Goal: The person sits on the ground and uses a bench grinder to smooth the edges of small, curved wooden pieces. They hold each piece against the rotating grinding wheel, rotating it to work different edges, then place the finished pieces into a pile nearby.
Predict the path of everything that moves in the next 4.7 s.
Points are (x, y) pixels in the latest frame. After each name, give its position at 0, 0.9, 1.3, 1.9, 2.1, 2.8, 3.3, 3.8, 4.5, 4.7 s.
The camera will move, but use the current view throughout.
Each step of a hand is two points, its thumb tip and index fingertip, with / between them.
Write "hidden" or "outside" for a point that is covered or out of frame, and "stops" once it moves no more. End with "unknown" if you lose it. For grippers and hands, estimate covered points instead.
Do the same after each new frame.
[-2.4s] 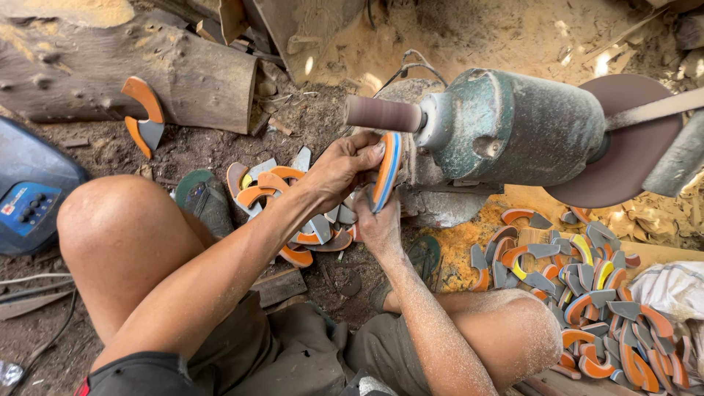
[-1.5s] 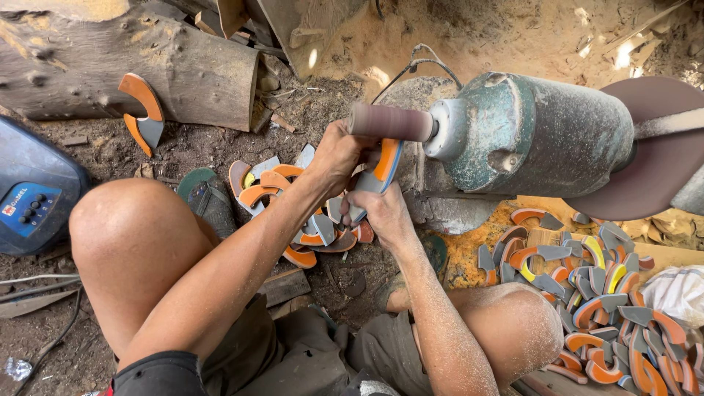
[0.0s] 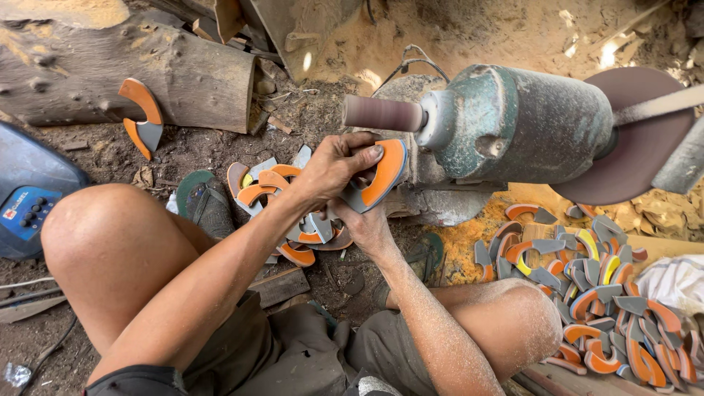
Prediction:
curved orange and grey wooden piece with blue-striped edge: (384, 178) (373, 143) (372, 127) (373, 153) (369, 173) (379, 183) (386, 175) (388, 165) (387, 102) (385, 132)
left hand: (378, 153)/(385, 145) (361, 106)/(365, 105) (360, 79)/(366, 90) (359, 121)/(368, 120) (363, 128)/(373, 130) (362, 153)/(382, 137) (370, 151)/(386, 133) (373, 127)/(385, 114) (377, 64)/(388, 63) (372, 84)/(384, 81)
right hand: (333, 204)/(333, 198) (343, 165)/(339, 168) (348, 143)/(342, 143) (341, 176)/(337, 179) (333, 192)/(328, 193) (400, 195)/(389, 206) (410, 185)/(402, 197) (405, 168)/(392, 184) (396, 131)/(389, 144) (402, 141)/(388, 155)

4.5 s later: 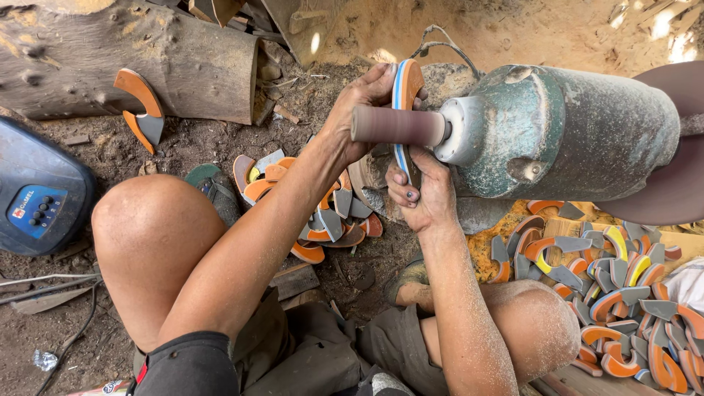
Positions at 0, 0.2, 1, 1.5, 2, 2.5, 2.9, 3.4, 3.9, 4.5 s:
curved orange and grey wooden piece with blue-striped edge: (404, 110) (401, 144) (400, 202) (406, 187) (404, 120) (397, 192) (394, 210) (393, 204) (391, 194) (391, 191)
left hand: (393, 69)/(405, 63) (387, 90)/(400, 84) (385, 174)/(402, 157) (399, 140)/(410, 131) (391, 81)/(389, 84) (389, 149)/(395, 137) (385, 186)/(387, 159) (386, 166)/(399, 153) (386, 143)/(401, 152) (387, 139)/(401, 146)
right hand: (414, 144)/(405, 158) (419, 156)/(404, 170) (419, 218)/(404, 223) (415, 193)/(398, 215) (406, 148)/(398, 162) (406, 200)/(389, 221) (428, 224)/(398, 205) (413, 187)/(385, 195) (410, 162)/(386, 176) (408, 160)/(385, 177)

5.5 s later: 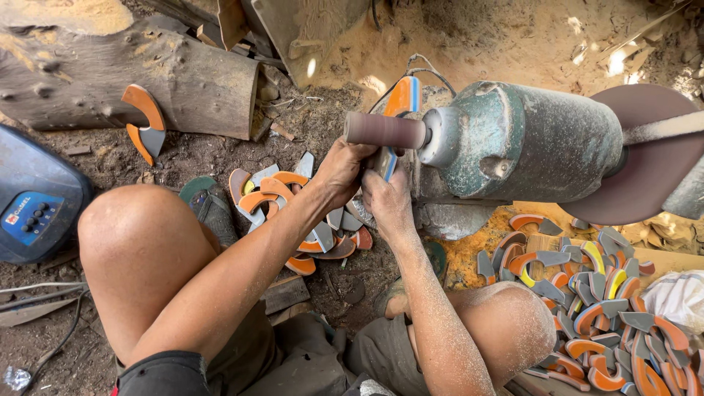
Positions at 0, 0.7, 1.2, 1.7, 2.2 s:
curved orange and grey wooden piece with blue-striped edge: (399, 112) (405, 107) (391, 145) (392, 119) (391, 155)
left hand: (377, 144)/(387, 140) (384, 126)/(383, 110) (375, 147)/(387, 139) (376, 120)/(379, 118) (378, 147)/(388, 140)
right hand: (368, 173)/(374, 176) (372, 153)/(371, 150) (369, 188)/(369, 196) (379, 173)/(395, 170) (381, 184)/(393, 186)

